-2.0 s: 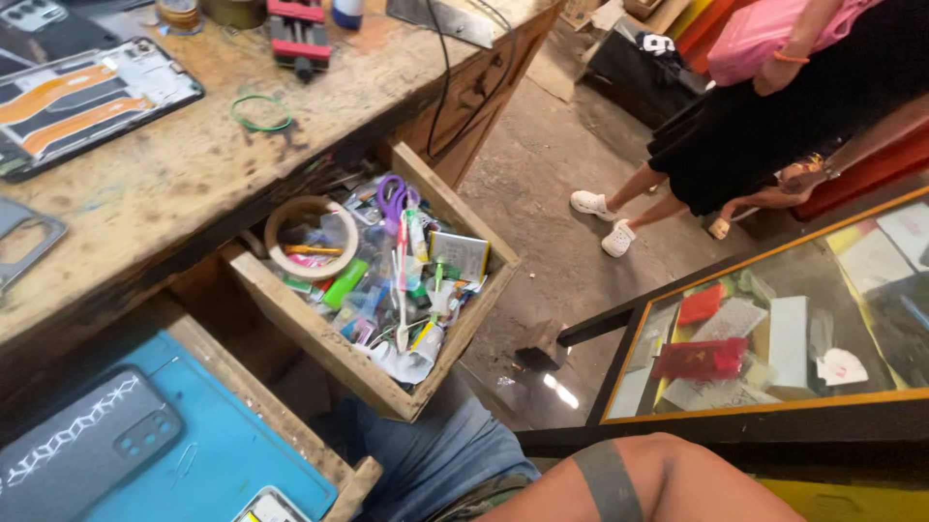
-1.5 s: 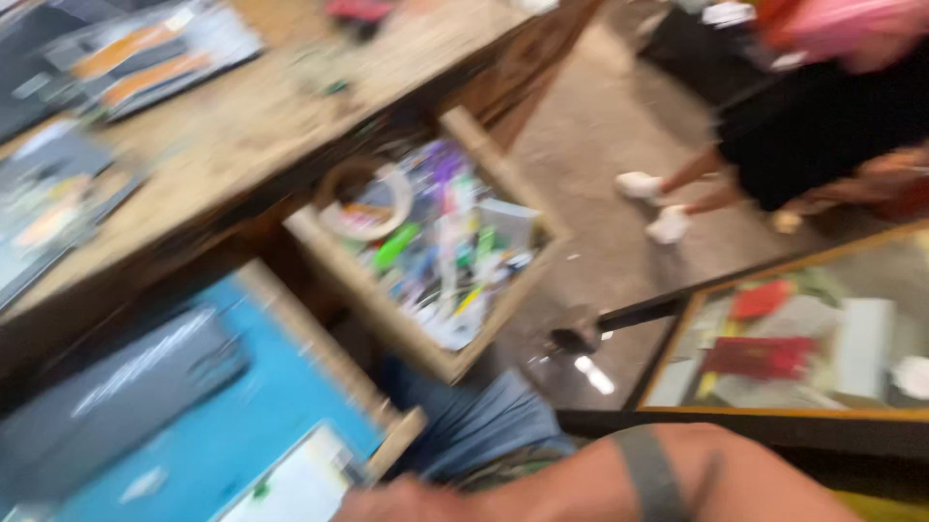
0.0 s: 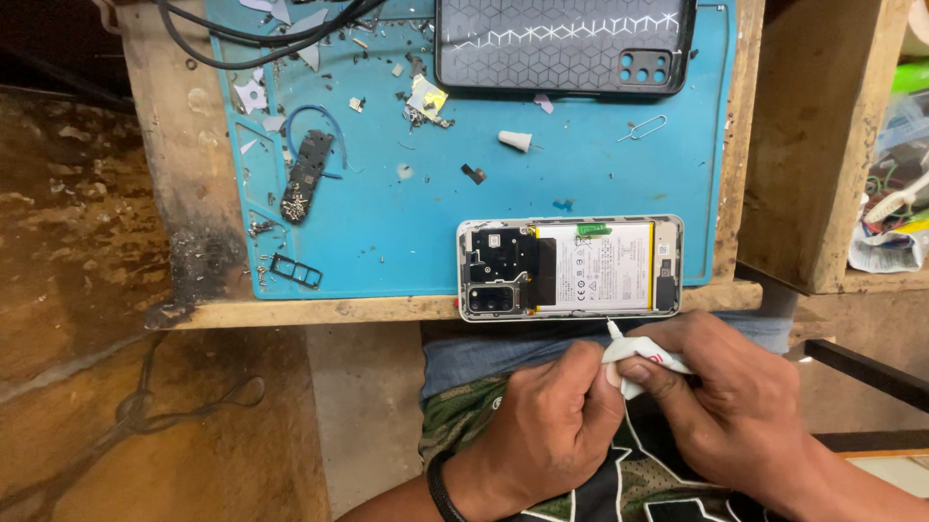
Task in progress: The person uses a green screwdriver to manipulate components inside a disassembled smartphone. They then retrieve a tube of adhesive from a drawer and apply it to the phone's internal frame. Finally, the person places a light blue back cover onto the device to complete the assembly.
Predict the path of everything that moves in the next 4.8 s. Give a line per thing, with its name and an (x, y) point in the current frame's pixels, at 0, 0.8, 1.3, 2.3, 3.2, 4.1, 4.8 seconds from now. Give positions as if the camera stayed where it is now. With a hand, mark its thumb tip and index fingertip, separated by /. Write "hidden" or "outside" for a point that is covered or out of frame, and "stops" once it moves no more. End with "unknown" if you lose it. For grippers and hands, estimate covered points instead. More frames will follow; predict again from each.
white adhesive tube with red print: (639, 360) (600, 354) (566, 345) (519, 341) (527, 328) (579, 272) (529, 318)
left hand: (617, 370)/(599, 384) (580, 367)/(564, 378) (545, 356)/(533, 374) (498, 353)/(494, 361) (496, 345)/(499, 349) (398, 334)/(380, 297) (398, 356)/(383, 295)
right hand: (633, 362)/(639, 340) (598, 360)/(602, 337) (571, 350)/(569, 324) (524, 347)/(524, 319) (525, 336)/(537, 304) (574, 288)/(555, 252) (513, 342)/(507, 308)

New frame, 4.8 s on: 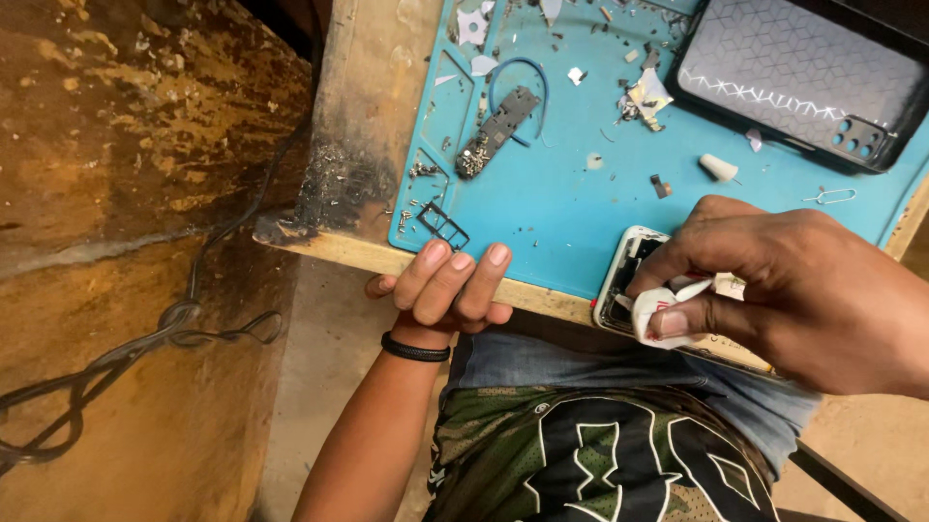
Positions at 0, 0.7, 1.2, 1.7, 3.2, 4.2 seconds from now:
white adhesive tube with red print: (665, 312) (667, 303) (666, 290) (678, 273) (692, 239) (721, 234)
right hand: (646, 333)/(632, 296) (644, 312)/(646, 285) (649, 295)/(658, 279) (657, 278)/(666, 269) (676, 243)/(675, 235) (707, 234)/(706, 230)

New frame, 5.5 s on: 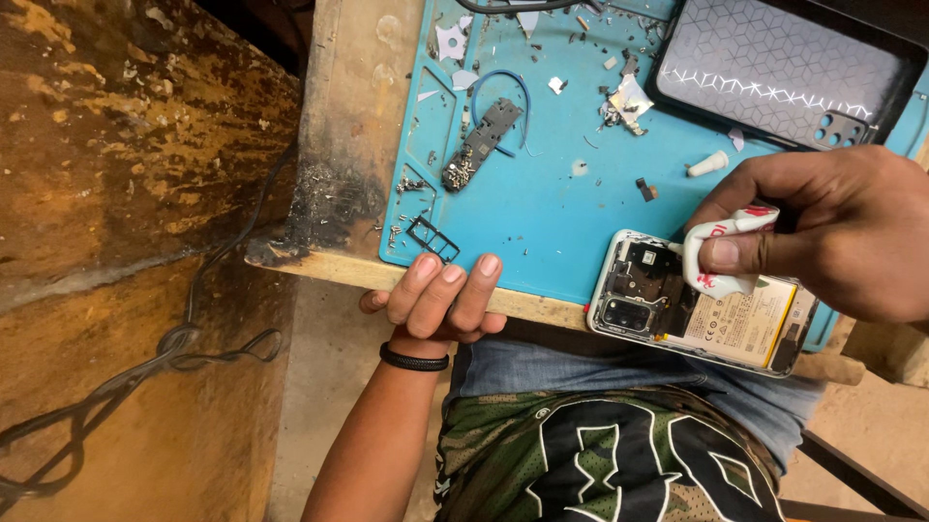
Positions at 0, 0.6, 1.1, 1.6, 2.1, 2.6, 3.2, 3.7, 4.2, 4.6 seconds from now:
white adhesive tube with red print: (717, 246) (738, 250) (719, 249) (748, 250) (762, 256) (776, 257) (794, 258) (800, 257) (814, 263) (819, 271)
right hand: (704, 248)/(706, 246) (725, 254)/(719, 248) (709, 255)/(706, 247) (732, 253)/(731, 250) (742, 260)/(743, 255) (756, 260)/(758, 257) (778, 259)/(776, 255) (778, 261)/(775, 258) (785, 265)/(789, 264) (805, 277)/(804, 271)

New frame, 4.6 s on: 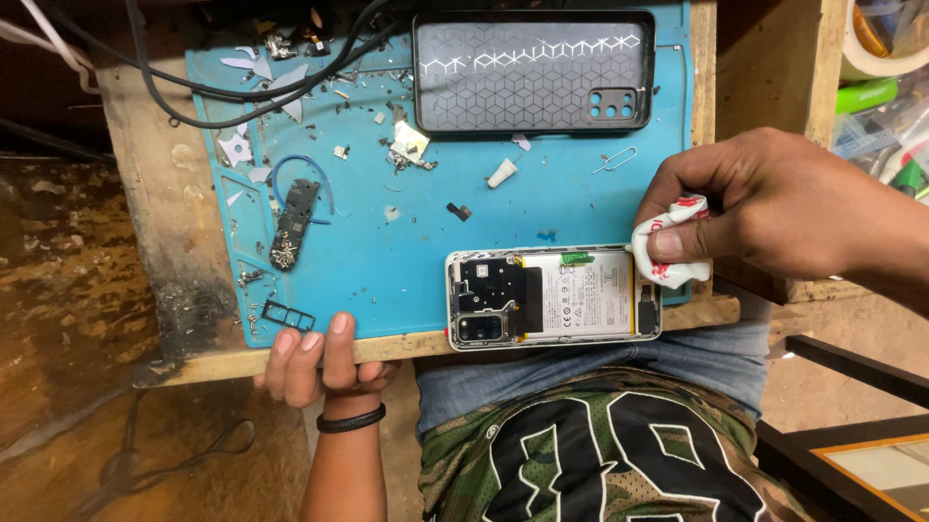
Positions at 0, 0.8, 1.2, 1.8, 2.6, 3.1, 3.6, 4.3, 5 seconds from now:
white adhesive tube with red print: (666, 239) (686, 253) (693, 252) (692, 283) (851, 308) (882, 411) (906, 412) (912, 412) (895, 405)
small white tube cap: (501, 173) (501, 173) (501, 173) (501, 173) (485, 170) (829, 411) (904, 413) (904, 413) (871, 398)
left hand: (371, 376)/(351, 324) (368, 382)/(345, 329) (364, 373)/(341, 322) (361, 369)/(334, 318) (529, 193)/(515, 169) (919, 475)/outside outside outside outside
right hand: (653, 249)/(658, 241) (660, 258)/(669, 250) (667, 255)/(677, 248) (680, 284)/(676, 266) (901, 308)/(881, 281) (911, 409)/(892, 356) outside/(880, 362) outside/(887, 360) (924, 380)/(880, 360)

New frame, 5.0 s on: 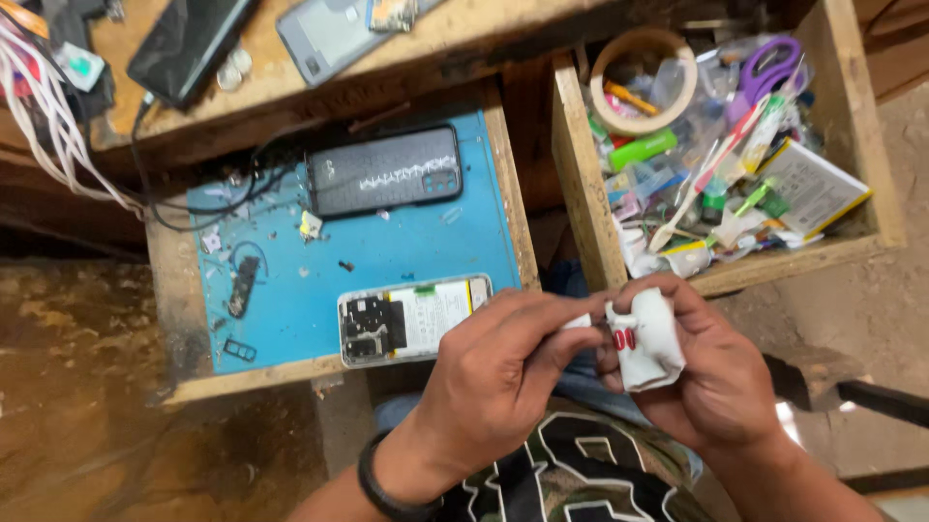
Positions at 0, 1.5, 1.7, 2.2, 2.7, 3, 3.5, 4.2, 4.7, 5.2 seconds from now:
white adhesive tube with red print: (646, 339) (752, 199) (760, 203) (754, 208) (751, 208) (759, 198) (754, 192) (754, 198) (744, 208) (748, 206)
small white tube cap: (578, 322) (743, 164) (751, 167) (748, 171) (748, 173) (751, 172) (752, 158) (755, 160) (742, 169) (742, 171)
left hand: (584, 338)/(590, 307) (227, 174)/(218, 183) (234, 119)/(219, 116) outside/(187, 21) (145, 89)/(137, 128) (112, 119)/(109, 147) outside outside outside outside
right hand: (657, 313)/(625, 305) (771, 195)/(784, 184) (769, 202)/(781, 191) (762, 209)/(776, 203) (760, 203)/(772, 196) (770, 195)/(769, 185) (753, 194)/(756, 188) (761, 198)/(778, 191) (753, 194)/(766, 187) (751, 196)/(764, 194)

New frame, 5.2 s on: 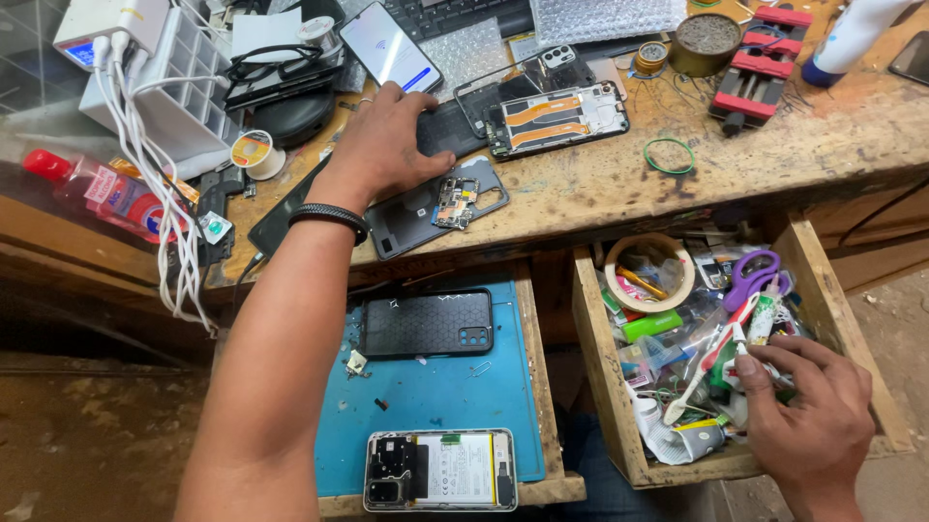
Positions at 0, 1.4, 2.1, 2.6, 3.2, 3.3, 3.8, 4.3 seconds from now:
light blue back cover with dark inner side: (450, 128) (433, 112) (395, 73) (395, 98) (302, 92) (303, 96) (545, 73) (549, 89)
left hand: (450, 162)/(430, 104) (429, 156)/(396, 94) (363, 110)/(355, 115) (375, 167)/(371, 167) (289, 116)/(274, 117) (283, 111)/(267, 95) (492, 72)/(492, 70) (501, 92)/(480, 66)

